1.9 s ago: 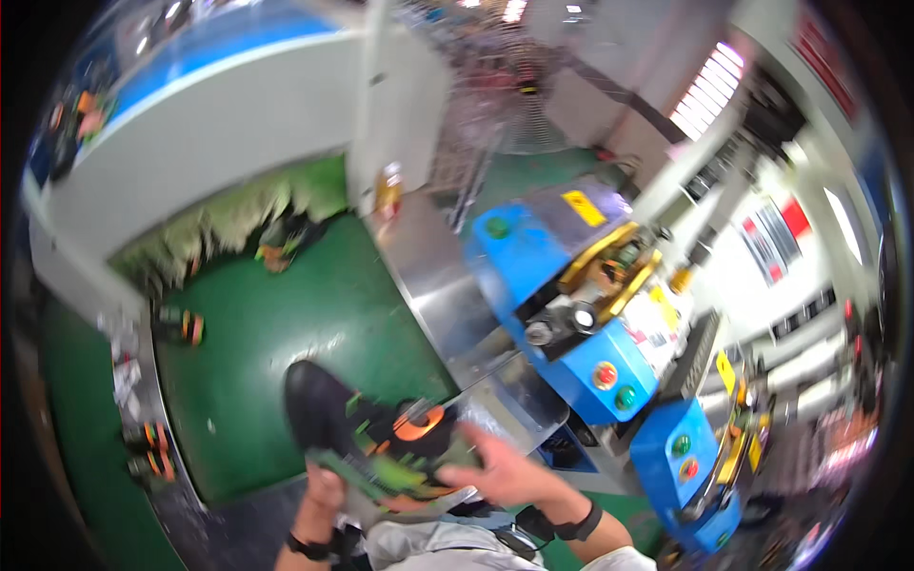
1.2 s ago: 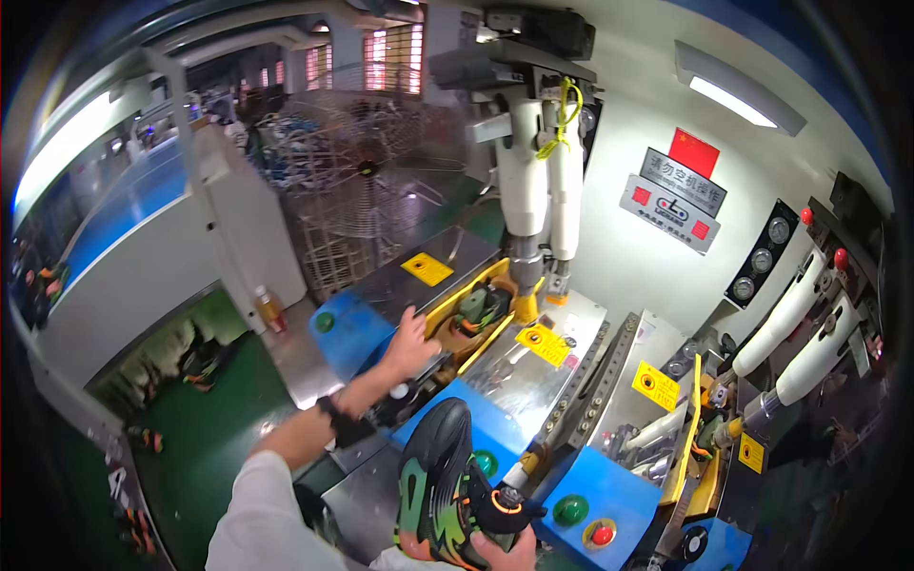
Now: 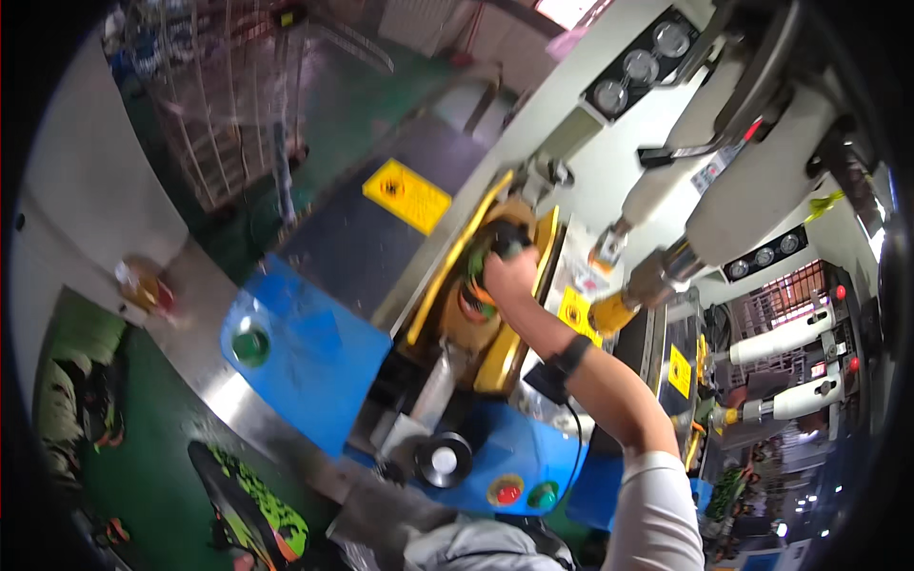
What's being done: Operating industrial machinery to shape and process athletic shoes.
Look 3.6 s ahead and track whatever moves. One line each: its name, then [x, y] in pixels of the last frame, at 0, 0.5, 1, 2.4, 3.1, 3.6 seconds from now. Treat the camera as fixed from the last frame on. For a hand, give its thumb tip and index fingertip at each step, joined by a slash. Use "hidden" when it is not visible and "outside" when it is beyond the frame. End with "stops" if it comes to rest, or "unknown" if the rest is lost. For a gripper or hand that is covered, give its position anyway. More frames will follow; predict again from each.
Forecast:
black, green and orange sneaker: [250, 511] [303, 532] outside outside outside outside
left hand: [256, 553]/[244, 536] outside/[288, 556] outside outside outside outside
right hand: [492, 256]/[514, 254] [501, 479]/[533, 434] [489, 570]/[485, 548] outside unknown

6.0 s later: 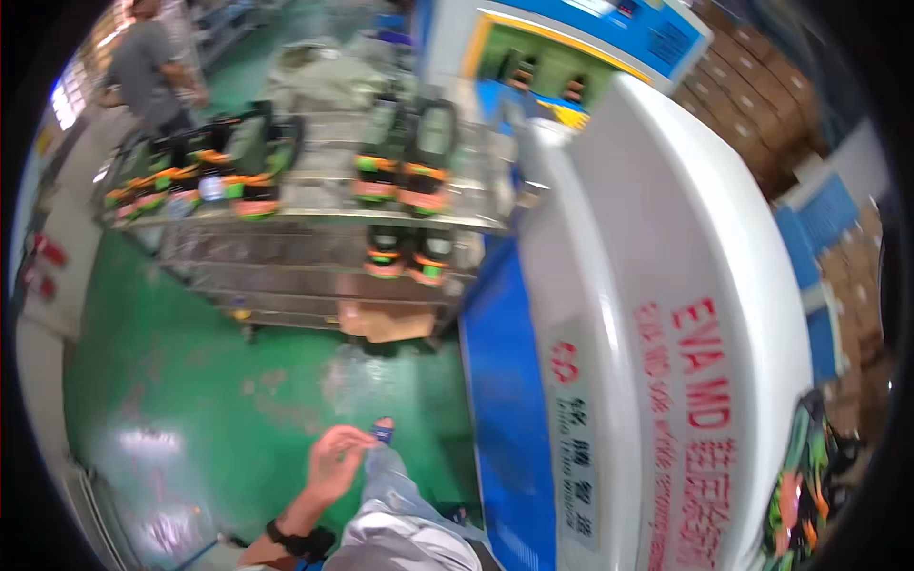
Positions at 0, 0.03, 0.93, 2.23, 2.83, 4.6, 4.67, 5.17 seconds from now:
black, green and orange sneaker: [430, 256] [430, 256] [430, 256] [430, 256] [430, 256] hidden hidden [696, 570]
left hand: [372, 449]/[375, 439] [372, 449]/[375, 438] [540, 522]/[549, 519] outside [377, 437]/[379, 414] outside outside outside

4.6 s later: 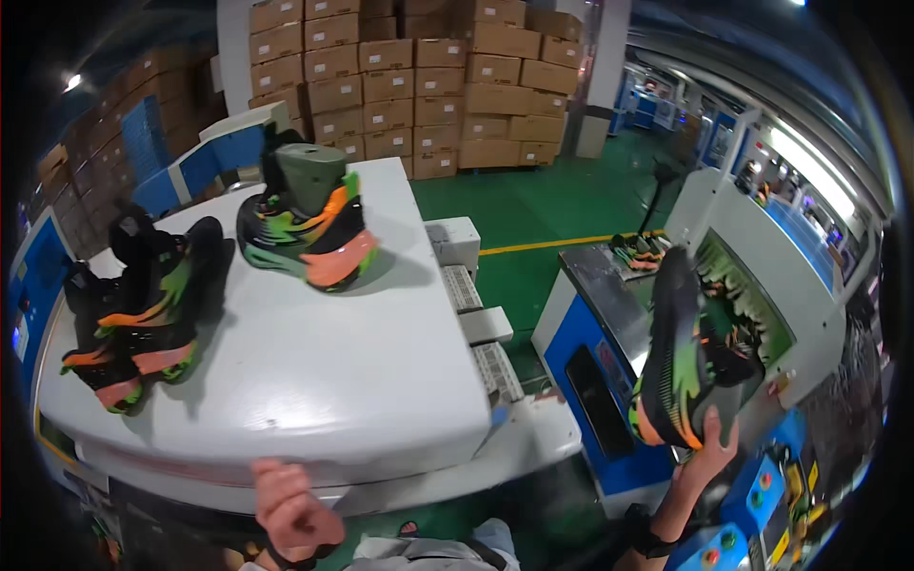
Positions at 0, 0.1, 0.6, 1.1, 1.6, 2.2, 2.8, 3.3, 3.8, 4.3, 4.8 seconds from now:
black, green and orange sneaker: [685, 357] [665, 344] [458, 289] [456, 271] hidden hidden [461, 271] hidden hidden hidden hidden
black, green and orange sneaker: [169, 297] [169, 297] [169, 297] [169, 297] [168, 300] [613, 276] [526, 342] [484, 344] stops
left hand: [318, 492]/[326, 491] [318, 490]/[318, 480] [346, 481]/[317, 461] [351, 459]/[334, 427] [394, 441]/[390, 410] [372, 462]/[359, 435] [358, 470]/[356, 450] [402, 443]/[384, 425] [269, 520]/[264, 509] outside outside
right hand: [725, 412]/[727, 402] [699, 384]/[703, 379] [493, 278]/[493, 262] [483, 253]/[481, 227] [153, 360]/[163, 307] [759, 230]/[722, 222] [542, 355]/[538, 350] [537, 334]/[523, 297] [445, 506]/[421, 505] outside outside/[159, 562]

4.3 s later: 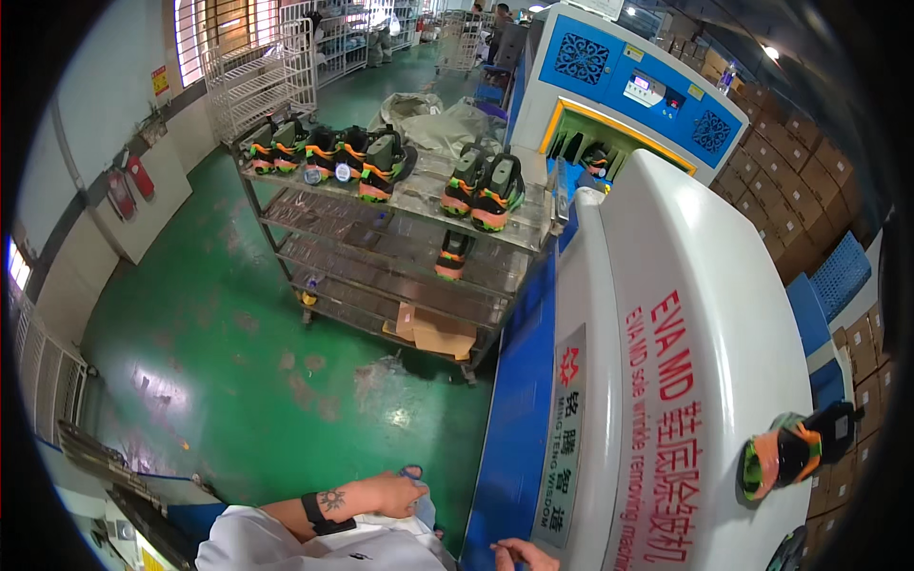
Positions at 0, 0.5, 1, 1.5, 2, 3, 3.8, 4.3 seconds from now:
black, green and orange sneaker: [453, 254] [442, 251] [443, 285] [541, 440] hidden hidden outside outside
black, green and orange sneaker: [794, 453] [794, 453] [794, 453] [794, 453] [782, 426] [742, 453] hidden hidden
left hand: [404, 511]/[414, 495] [357, 397]/[361, 384] [395, 332]/[399, 339] [477, 392]/[512, 407] [747, 449]/[792, 372] [671, 473]/[691, 430] unknown
right hand: [501, 550]/[502, 543] [433, 262]/[458, 261] [454, 320]/[471, 327] [475, 493]/[516, 500] unknown

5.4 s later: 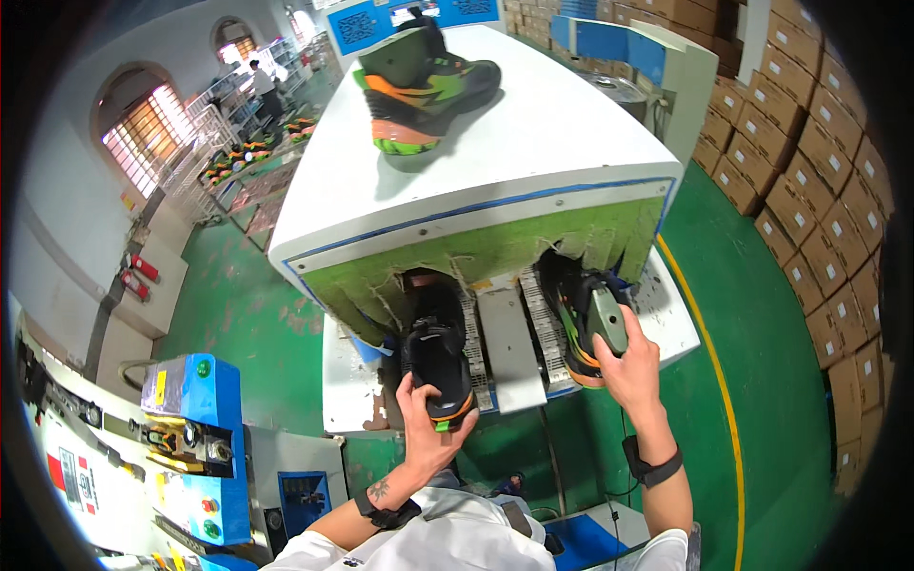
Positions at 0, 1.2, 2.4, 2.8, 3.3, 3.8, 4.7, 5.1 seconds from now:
black, green and orange sneaker: [583, 317] [602, 318] hidden hidden hidden hidden hidden hidden
black, green and orange sneaker: [438, 354] [462, 346] hidden hidden hidden hidden hidden hidden
black, green and orange sneaker: outside outside outside outside outside [161, 489] [166, 356] [147, 415]
black, green and orange sneaker: hidden hidden hidden hidden [162, 437] [162, 437] [162, 437] [174, 508]
left hand: [471, 414]/[437, 393] [418, 373]/[402, 369] outside outside outside [198, 548]/[193, 549] [158, 426]/[156, 429] [195, 523]/[196, 536]
right hand: [600, 339]/[620, 305] [499, 513]/[512, 505] outside outside outside [193, 470]/[185, 467] [192, 341]/[190, 337] [159, 399]/[161, 402]

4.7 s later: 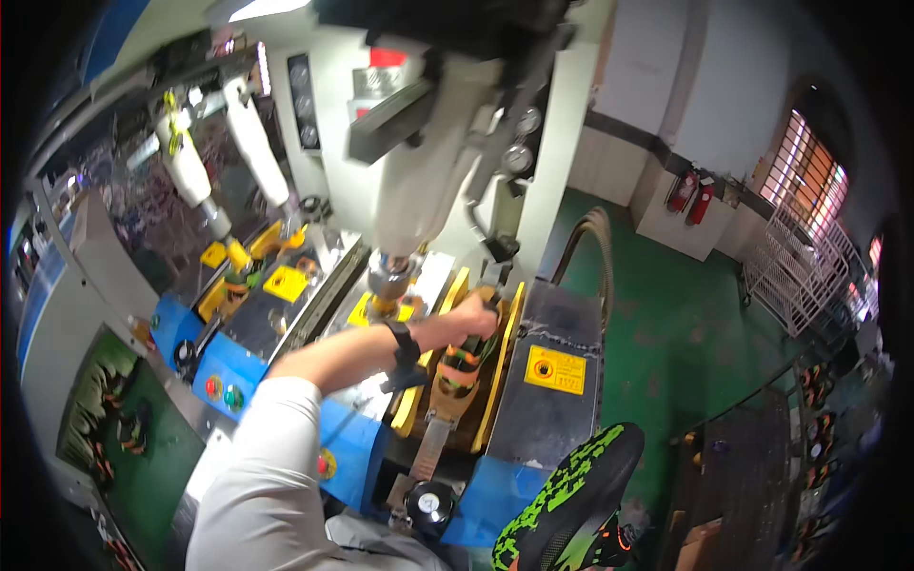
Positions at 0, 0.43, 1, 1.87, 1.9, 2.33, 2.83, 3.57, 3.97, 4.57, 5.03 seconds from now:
black, green and orange sneaker: [240, 278] [240, 278] [240, 278] [240, 278] [240, 278] [240, 278] [240, 278] [240, 278] [240, 278] [225, 251] [166, 419]
black, green and orange sneaker: [574, 507] [489, 369] [466, 345] [387, 362] [387, 362] [387, 362] [387, 362] [387, 362] [387, 362] hidden hidden
black, green and orange sneaker: [468, 347] [259, 471] [247, 529] [202, 496] [202, 503] [199, 501] [203, 502] [203, 502] [203, 502] hidden hidden
black, green and orange sneaker: [133, 428] [133, 428] [133, 428] [133, 428] [133, 428] [133, 428] [152, 412] [120, 445] [195, 421] [198, 324] [255, 273]
left hand: [491, 338]/[492, 316] [237, 512]/[243, 458] outside [200, 518]/[202, 491] [202, 520]/[201, 496] [212, 516]/[200, 498] [161, 503]/[155, 498] [130, 458]/[150, 440] [203, 360]/[187, 324] [222, 268]/[233, 248] [153, 445]/[160, 437]
right hand: [591, 530]/[605, 507] [532, 367]/[529, 362] [484, 350]/[506, 332] [252, 448]/[257, 419] [249, 467]/[251, 439] [211, 493]/[217, 481] [153, 431]/[168, 420] [145, 488]/[146, 451] [235, 464]/[255, 445] [219, 364]/[240, 355] [278, 262]/[290, 261]

